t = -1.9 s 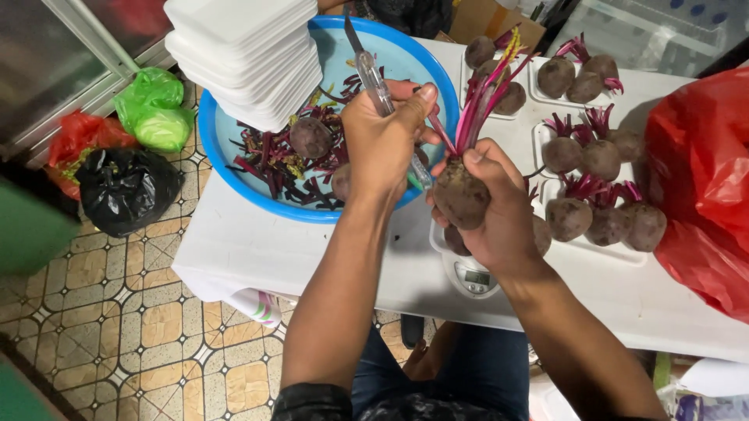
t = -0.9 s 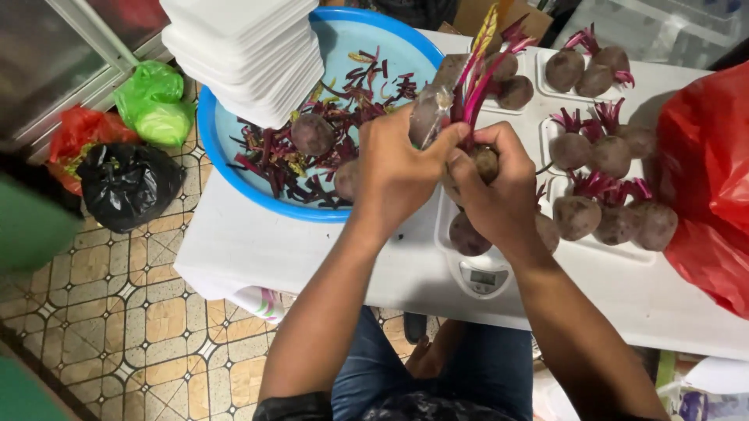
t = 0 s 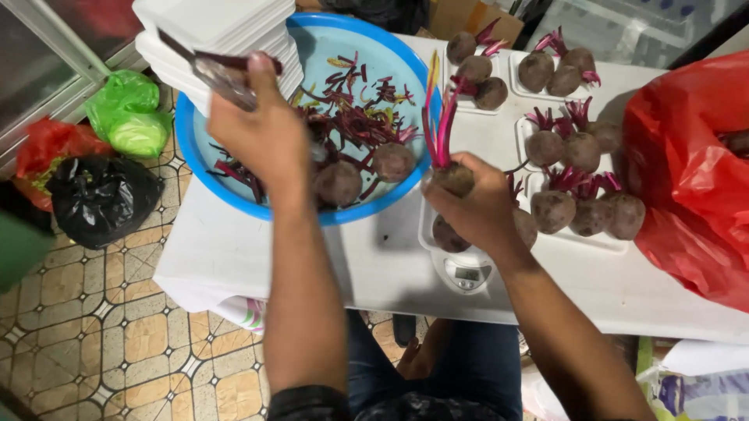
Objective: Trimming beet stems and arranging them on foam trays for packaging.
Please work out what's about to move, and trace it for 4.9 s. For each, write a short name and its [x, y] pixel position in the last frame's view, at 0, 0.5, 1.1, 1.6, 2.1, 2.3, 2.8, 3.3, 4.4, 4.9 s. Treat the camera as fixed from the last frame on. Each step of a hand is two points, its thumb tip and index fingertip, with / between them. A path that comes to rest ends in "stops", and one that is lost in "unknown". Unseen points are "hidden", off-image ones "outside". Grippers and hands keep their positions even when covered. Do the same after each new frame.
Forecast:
clear and green utility knife: [227, 82] [337, 163] [271, 184] [237, 242] hidden hidden hidden hidden [324, 156] [324, 156]
small beet with bright pink stems: [449, 182] [429, 235] [392, 239] [337, 193] hidden hidden hidden hidden [510, 240] [487, 200]
left hand: [293, 63]/[299, 92] [381, 175]/[370, 161] [300, 183]/[286, 171] [234, 265]/[221, 236] [325, 133]/[314, 106] [336, 126]/[338, 110] [342, 130]/[349, 116] [339, 141]/[347, 138] [543, 266]/[526, 198] [507, 228]/[512, 187]
right hand: [425, 188]/[431, 181] [412, 210]/[398, 215] [340, 221]/[357, 231] [323, 206]/[346, 211] [381, 123]/[376, 118] [385, 125]/[378, 123] [374, 120]/[380, 117] [365, 115]/[371, 108] [516, 214]/[519, 204] [515, 251]/[547, 203]

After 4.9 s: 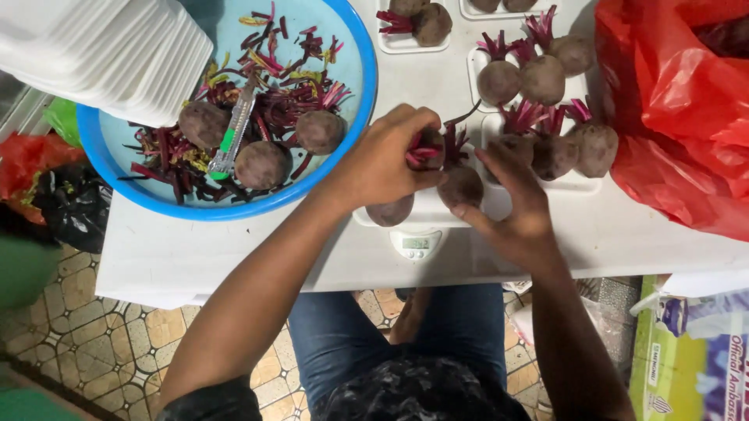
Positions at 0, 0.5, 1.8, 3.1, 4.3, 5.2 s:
small beet with bright pink stems: [426, 150] [418, 179] [417, 162] stops
white foam tray: [426, 207] [426, 207] [426, 207] [426, 207] [426, 207] [417, 188]
left hand: [441, 182]/[441, 134] [425, 234]/[452, 164] [262, 262]/[305, 261] [357, 238]/[341, 208] [343, 192]/[344, 175] [369, 195]/[362, 163]
right hand: [455, 206]/[482, 146] [440, 214]/[473, 159] [572, 236]/[545, 228] [506, 228]/[537, 197] [496, 206]/[507, 172] [455, 209]/[485, 163]

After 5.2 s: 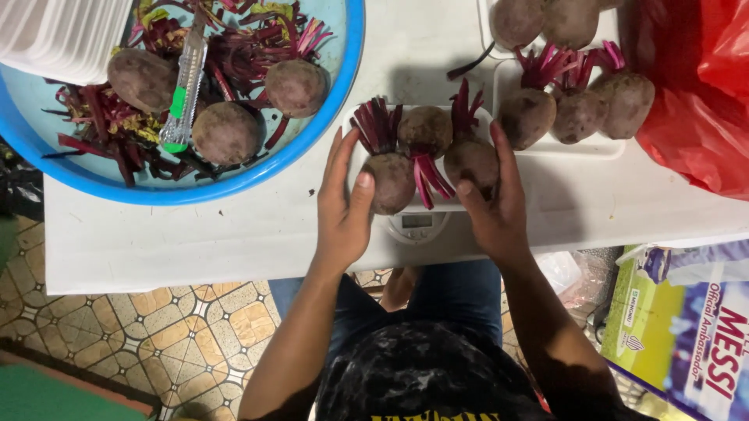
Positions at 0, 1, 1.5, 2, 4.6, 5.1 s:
small beet with bright pink stems: [425, 131] [425, 131] [425, 131] [429, 134] [272, 31] [272, 31]
white foam tray: [421, 161] [439, 166] stops
left hand: [366, 175]/[354, 132] [302, 194]/[332, 168] [361, 229]/[343, 188] [429, 230]/[443, 156] unknown
right hand: [465, 184]/[502, 128] [540, 207]/[542, 179] [544, 209]/[537, 186] [548, 208]/[542, 189] outside outside

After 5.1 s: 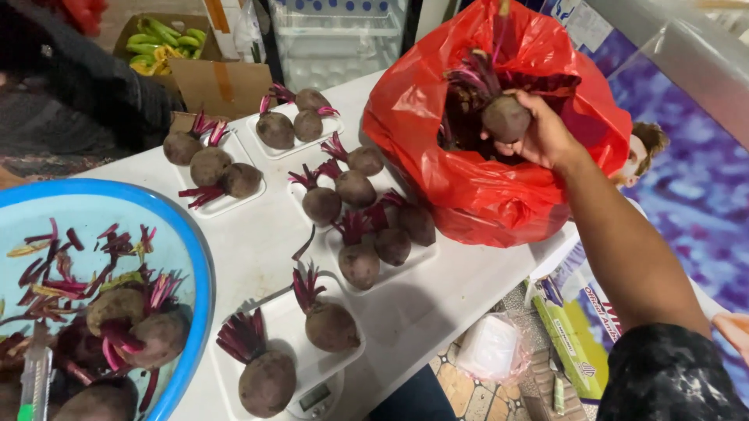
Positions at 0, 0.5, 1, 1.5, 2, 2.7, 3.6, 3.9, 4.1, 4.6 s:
small beet with bright pink stems: [116, 310] [116, 310] [121, 306] [162, 323] [133, 355] hidden [114, 323] stops
large beet with long dark red stems: [506, 118] [426, 160] [255, 273] [231, 248] [224, 270] [257, 338] outside outside outside [262, 385]
right hand: [517, 93]/[493, 109] [440, 148]/[417, 124] [250, 259]/[256, 252] [236, 290]/[228, 202] [228, 316]/[227, 218] [260, 305]/[206, 292] outside/[178, 413] outside/[200, 405] outside/[210, 393] [256, 374]/[266, 366]

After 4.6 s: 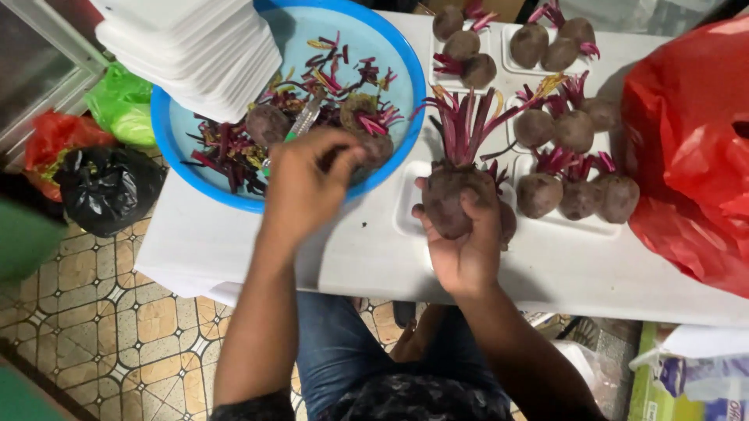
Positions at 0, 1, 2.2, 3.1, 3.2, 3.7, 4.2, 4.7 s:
clear and green utility knife: [302, 124] [292, 136] [296, 204] [323, 226] [326, 226] [316, 228] [306, 227] [307, 248]
large beet with long dark red stems: [458, 200] [456, 239] [365, 262] [374, 245] [376, 245] [360, 242] stops
left hand: [365, 151]/[364, 148] [284, 167]/[275, 140] [328, 210]/[315, 229] [308, 238]/[306, 233] [309, 237]/[302, 233] [291, 232]/[294, 253] [292, 236]/[284, 234] [279, 251]/[282, 269]
right hand: [464, 187]/[465, 191] [468, 218]/[450, 201] [360, 264]/[365, 237] [404, 237]/[377, 210] [408, 233]/[373, 207] [383, 222]/[359, 211] [376, 223]/[351, 212] [377, 220]/[350, 209]

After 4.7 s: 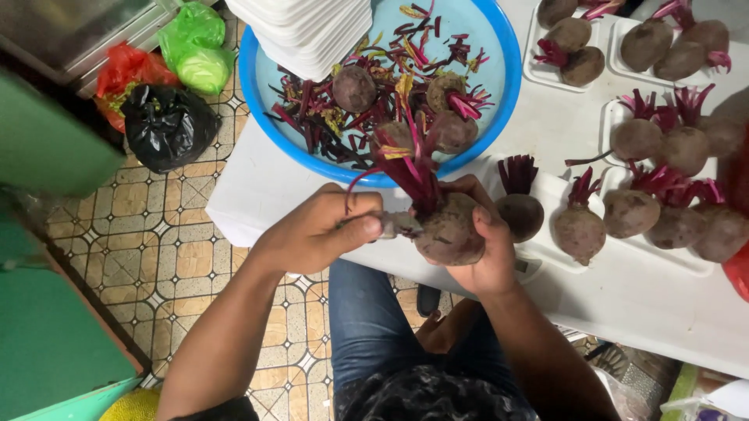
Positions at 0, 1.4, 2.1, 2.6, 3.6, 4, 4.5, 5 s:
clear and green utility knife: [389, 223] [378, 229] [343, 173] [352, 186] [390, 78] [396, 34] [368, 26] [421, 55]
large beet with long dark red stems: [451, 229] [447, 229] [455, 231] [457, 242] [435, 90] [438, 40] [480, 20] [478, 60]
left hand: [378, 222]/[371, 241] [390, 223]/[374, 238] [342, 182]/[347, 191] [361, 197]/[350, 211] [392, 71]/[360, 97] [396, 30]/[373, 55] [377, 31]/[359, 49] [430, 62]/[425, 47]
right hand: [479, 209]/[447, 192] [477, 191]/[438, 196] [500, 213]/[423, 199] [497, 224]/[425, 213] [449, 50]/[425, 86] [448, 2]/[439, 36] outside [442, 67]/[496, 31]

